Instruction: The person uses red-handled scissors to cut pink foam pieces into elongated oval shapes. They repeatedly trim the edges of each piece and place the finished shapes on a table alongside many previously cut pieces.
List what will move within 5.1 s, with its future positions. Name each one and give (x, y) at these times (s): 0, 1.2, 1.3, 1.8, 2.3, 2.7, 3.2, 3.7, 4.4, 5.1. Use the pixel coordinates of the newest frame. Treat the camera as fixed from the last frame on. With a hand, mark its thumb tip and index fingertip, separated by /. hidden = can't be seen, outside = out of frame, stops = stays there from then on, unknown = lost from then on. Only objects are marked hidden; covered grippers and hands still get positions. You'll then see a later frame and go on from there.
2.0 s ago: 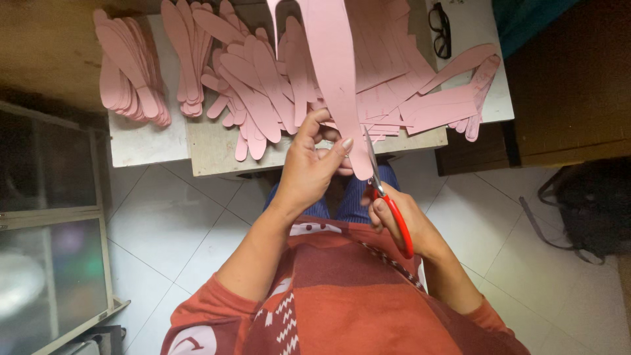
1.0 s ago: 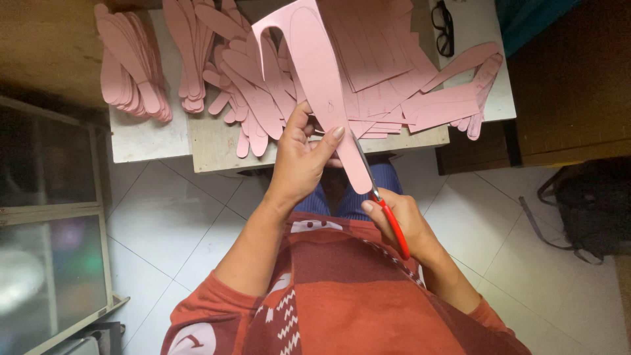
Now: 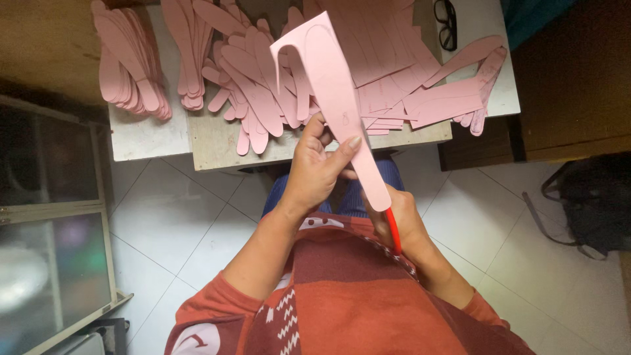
red-handled scissors: (387, 205) (387, 199) (383, 201) (386, 185) (387, 183) (378, 187) (383, 185) (385, 183) (394, 178) (405, 175)
elongated pink foam piece: (344, 114) (349, 126) (339, 115) (362, 160) (364, 163) (354, 169) (360, 181) (360, 179) (362, 193) (361, 200)
left hand: (355, 140)/(346, 113) (347, 133)/(338, 109) (336, 123)/(327, 102) (357, 160)/(338, 112) (360, 164)/(343, 117) (343, 131)/(332, 107) (356, 142)/(346, 117) (355, 140)/(348, 115) (368, 155)/(366, 128) (379, 166)/(384, 137)
right hand: (365, 195)/(364, 192) (368, 196)/(370, 201) (366, 200)/(370, 203) (358, 209)/(356, 163) (362, 201)/(360, 177) (364, 194)/(366, 194) (370, 188)/(363, 185) (372, 184)/(369, 191) (381, 182)/(375, 186) (390, 179)/(379, 152)

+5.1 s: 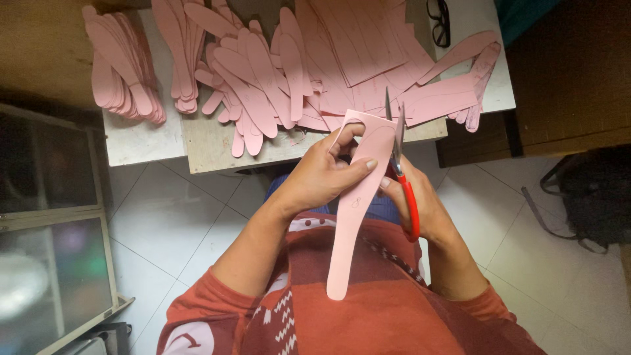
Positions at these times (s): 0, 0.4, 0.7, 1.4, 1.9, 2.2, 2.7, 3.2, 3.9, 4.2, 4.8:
red-handled scissors: (399, 174) (403, 175) (402, 179) (384, 166) (388, 165) (383, 165) (383, 171) (378, 181) (366, 177) (367, 176) (373, 177)
elongated pink foam piece: (356, 200) (351, 199) (334, 203) (303, 142) (303, 155) (295, 148) (288, 137) (279, 122) (286, 94) (290, 90) (307, 86)
left hand: (373, 165)/(378, 137) (373, 167)/(384, 138) (362, 173)/(377, 144) (362, 146)/(358, 113) (362, 143)/(370, 143) (355, 143)/(362, 148) (349, 141)/(354, 140) (340, 145)/(344, 141) (344, 140)/(332, 126) (345, 138)/(336, 123) (353, 145)/(347, 129)
right hand: (385, 179)/(374, 151) (390, 184)/(376, 163) (392, 191)/(391, 195) (368, 177)/(361, 184) (386, 179)/(357, 165) (385, 178)/(358, 168) (384, 179)/(372, 194) (378, 190)/(386, 212) (358, 183)/(348, 184) (362, 183)/(362, 197) (362, 186)/(356, 173)

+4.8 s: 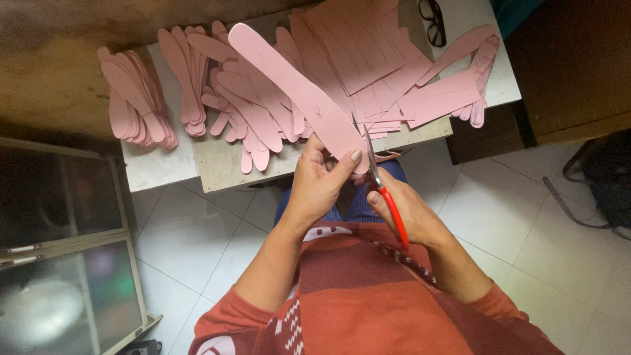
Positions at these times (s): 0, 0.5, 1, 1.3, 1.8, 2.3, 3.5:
red-handled scissors: (378, 182) (373, 181) (366, 174) (370, 189) (376, 186) (385, 182) (383, 177)
elongated pink foam piece: (307, 100) (300, 96) (280, 91) (253, 81) (298, 68) (298, 68) (271, 60)
pink foam sheet with traced outlines: (357, 45) (357, 45) (357, 45) (357, 45) (357, 45) (357, 34) (357, 83)
left hand: (354, 153)/(348, 137) (348, 150)/(339, 134) (322, 138)/(316, 124) (284, 104)/(225, 83) (366, 117)/(358, 91) (375, 77)/(350, 31) (266, 86)/(261, 53)
right hand: (367, 192)/(361, 179) (363, 187)/(377, 201) (359, 180)/(369, 201) (363, 192)/(371, 215) (363, 177)/(361, 197) (373, 168)/(365, 188) (371, 162)/(363, 186)

